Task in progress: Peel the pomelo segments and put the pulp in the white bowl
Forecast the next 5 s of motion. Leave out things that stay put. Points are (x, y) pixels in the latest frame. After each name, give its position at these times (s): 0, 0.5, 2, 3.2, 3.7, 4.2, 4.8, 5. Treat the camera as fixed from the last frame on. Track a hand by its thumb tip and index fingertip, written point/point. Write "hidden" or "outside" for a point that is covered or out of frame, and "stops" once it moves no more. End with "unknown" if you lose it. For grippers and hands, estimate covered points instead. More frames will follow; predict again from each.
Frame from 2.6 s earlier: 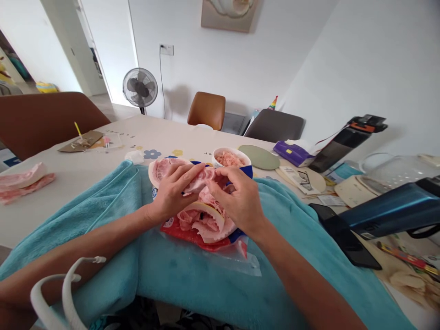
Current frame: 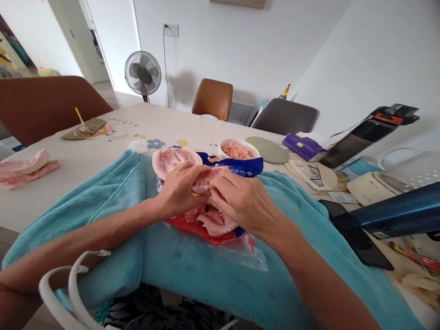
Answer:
pink pomelo segment: (206, 182) (205, 182) (207, 175) (205, 177) (204, 177) (206, 171) stops
left hand: (207, 189)/(210, 171) (207, 191)/(210, 172) (207, 188)/(207, 167) (211, 186)/(208, 171) (214, 188)/(208, 170) (209, 180)/(207, 160) (214, 183)/(214, 169) (214, 188)/(214, 171)
right hand: (217, 185)/(217, 195) (217, 183)/(215, 192) (222, 181)/(222, 191) (224, 180)/(220, 191) (223, 179)/(216, 183) (206, 188)/(209, 167) (219, 177)/(216, 167) (220, 175)/(215, 171)

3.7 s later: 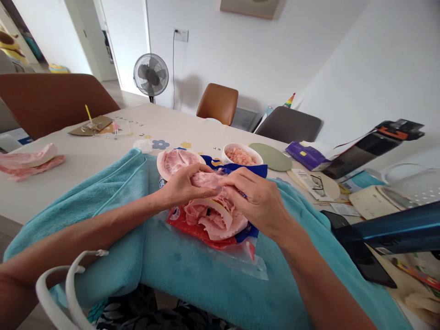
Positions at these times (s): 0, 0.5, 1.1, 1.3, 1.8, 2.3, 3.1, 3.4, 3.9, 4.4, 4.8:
pink pomelo segment: (208, 181) (210, 175) (208, 171) (209, 174) (211, 181) (212, 179) (216, 185) (214, 186) (210, 178) (214, 189) (214, 186)
left hand: (217, 192)/(212, 174) (213, 184)/(212, 164) (218, 187)/(219, 174) (218, 192)/(219, 175) (218, 197)/(220, 175) (216, 194)/(222, 179) (221, 201)/(223, 173) (224, 201)/(223, 176) (217, 192)/(217, 168) (222, 202)/(222, 180) (222, 201)/(221, 179)
right hand: (227, 184)/(220, 187) (210, 191)/(213, 171) (224, 182)/(221, 172) (225, 179)/(220, 176) (234, 186)/(233, 192) (234, 177)/(230, 177) (234, 186)/(232, 192) (233, 188)/(233, 193) (224, 176)/(224, 176) (233, 190)/(231, 193) (232, 190)/(227, 180)

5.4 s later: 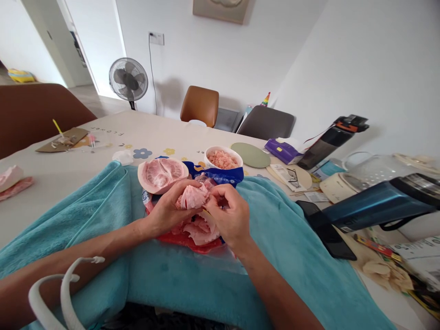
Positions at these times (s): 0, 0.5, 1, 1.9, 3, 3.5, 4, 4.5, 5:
pink pomelo segment: (193, 197) (188, 183) (175, 170) (163, 161) (167, 165) (170, 167) (170, 167) (169, 167) (180, 177)
curved strip of pomelo rind: (207, 217) (207, 217) (207, 217) (192, 183) stops
ragged piece of pink pomelo pith: (202, 235) (202, 235) (202, 235) (202, 235) (202, 235) (197, 230) (195, 230) (199, 217) (195, 224)
left hand: (203, 206)/(200, 187) (192, 189)/(196, 183) (177, 168)/(185, 164) (165, 156)/(175, 155) (172, 165)/(181, 162) (173, 169)/(182, 165) (173, 168)/(181, 163) (173, 169)/(182, 164) (184, 187)/(190, 182)
right hand: (214, 197)/(210, 201) (217, 190)/(213, 196) (218, 189)/(215, 192) (205, 185)/(197, 181) (210, 171)/(204, 173) (199, 237)/(202, 234) (198, 241)/(189, 229) (200, 225)/(191, 216) (200, 202)/(193, 205)

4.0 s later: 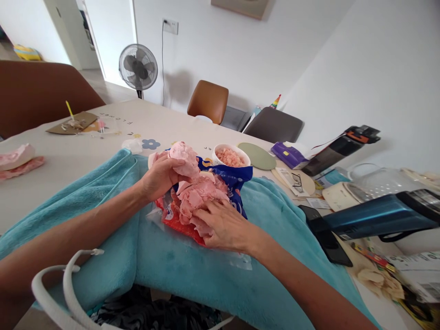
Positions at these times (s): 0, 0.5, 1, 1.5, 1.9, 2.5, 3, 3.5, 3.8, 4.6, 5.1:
pink pomelo segment: (184, 159) (183, 159) (193, 170) (199, 170) (193, 164) (191, 163) (184, 157) (182, 154) (185, 156) (204, 177) (211, 187)
ragged piece of pink pomelo pith: (202, 223) (208, 211) (205, 217) (209, 222) (203, 219) (211, 217) (210, 219) (210, 221) stops
left hand: (188, 161)/(195, 157) (188, 161)/(196, 158) (198, 181)/(203, 176) (203, 185)/(206, 168) (200, 176)/(197, 162) (197, 169)/(193, 162) (191, 163)/(187, 154) (188, 159)/(184, 152) (192, 163)/(187, 156) (205, 190)/(208, 164) (206, 203)/(217, 173)
right hand: (204, 234)/(195, 222) (208, 219)/(199, 210) (211, 197)/(204, 199) (198, 173)/(202, 163) (203, 224)/(197, 223) (222, 202)/(220, 204) (222, 191)/(219, 197) (220, 201)/(217, 203) (212, 201)/(211, 202) (222, 190)/(218, 181) (210, 195)/(213, 184)

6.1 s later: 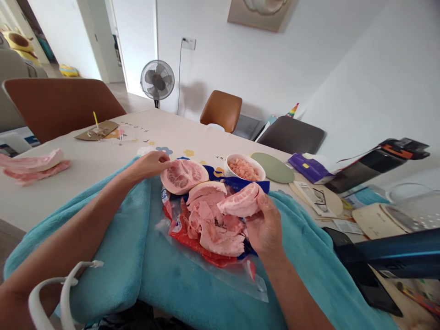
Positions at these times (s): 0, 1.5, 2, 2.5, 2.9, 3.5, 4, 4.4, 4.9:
pink pomelo segment: (241, 202) (241, 202) (236, 202) (236, 201) (244, 190) (229, 191) (224, 197) (226, 201) (227, 202)
bowl-shaped pomelo rind: (184, 176) (174, 149) (179, 156) (182, 173) (188, 175) stops
left hand: (173, 163)/(170, 164) (178, 171)/(179, 169) (171, 159)/(162, 160) (172, 159)/(173, 159) (187, 163)/(192, 159) (233, 191)/(239, 191) (216, 202)/(226, 194) (222, 207)/(234, 193) (225, 209)/(234, 191)
right hand: (258, 194)/(252, 199) (254, 196)/(249, 201) (250, 196)/(245, 200) (252, 199)/(248, 201) (256, 202)/(256, 195) (234, 215)/(239, 201) (236, 208)/(240, 195) (235, 208)/(238, 196) (229, 213)/(233, 196)

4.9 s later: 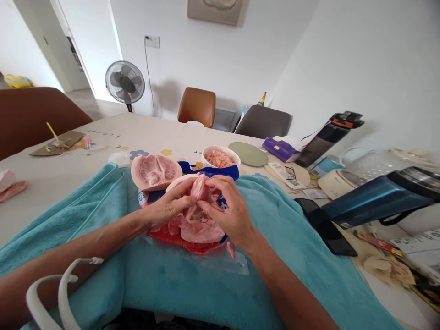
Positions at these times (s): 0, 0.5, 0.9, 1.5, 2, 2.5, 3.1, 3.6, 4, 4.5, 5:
pink pomelo segment: (199, 191) (199, 190) (199, 190) (198, 187) (197, 191) (196, 192) (195, 190) (196, 189) (194, 185) (198, 185) (194, 180)
left hand: (198, 197)/(207, 180) (197, 197)/(207, 180) (199, 196)/(208, 184) (197, 192)/(207, 175) (200, 195)/(207, 190) (200, 189)/(208, 187) (201, 183)/(209, 178) (202, 182)/(208, 183) (198, 181)/(202, 179) (197, 184)/(204, 185) (195, 179)/(199, 178)
right hand: (201, 200)/(201, 184) (202, 200)/(205, 189) (200, 202)/(203, 192) (199, 197)/(201, 174) (198, 201)/(201, 196) (191, 210)/(195, 192) (188, 208)/(189, 190) (188, 203)/(191, 193) (191, 203)/(185, 193) (186, 203)/(185, 203) (186, 196)/(182, 196)

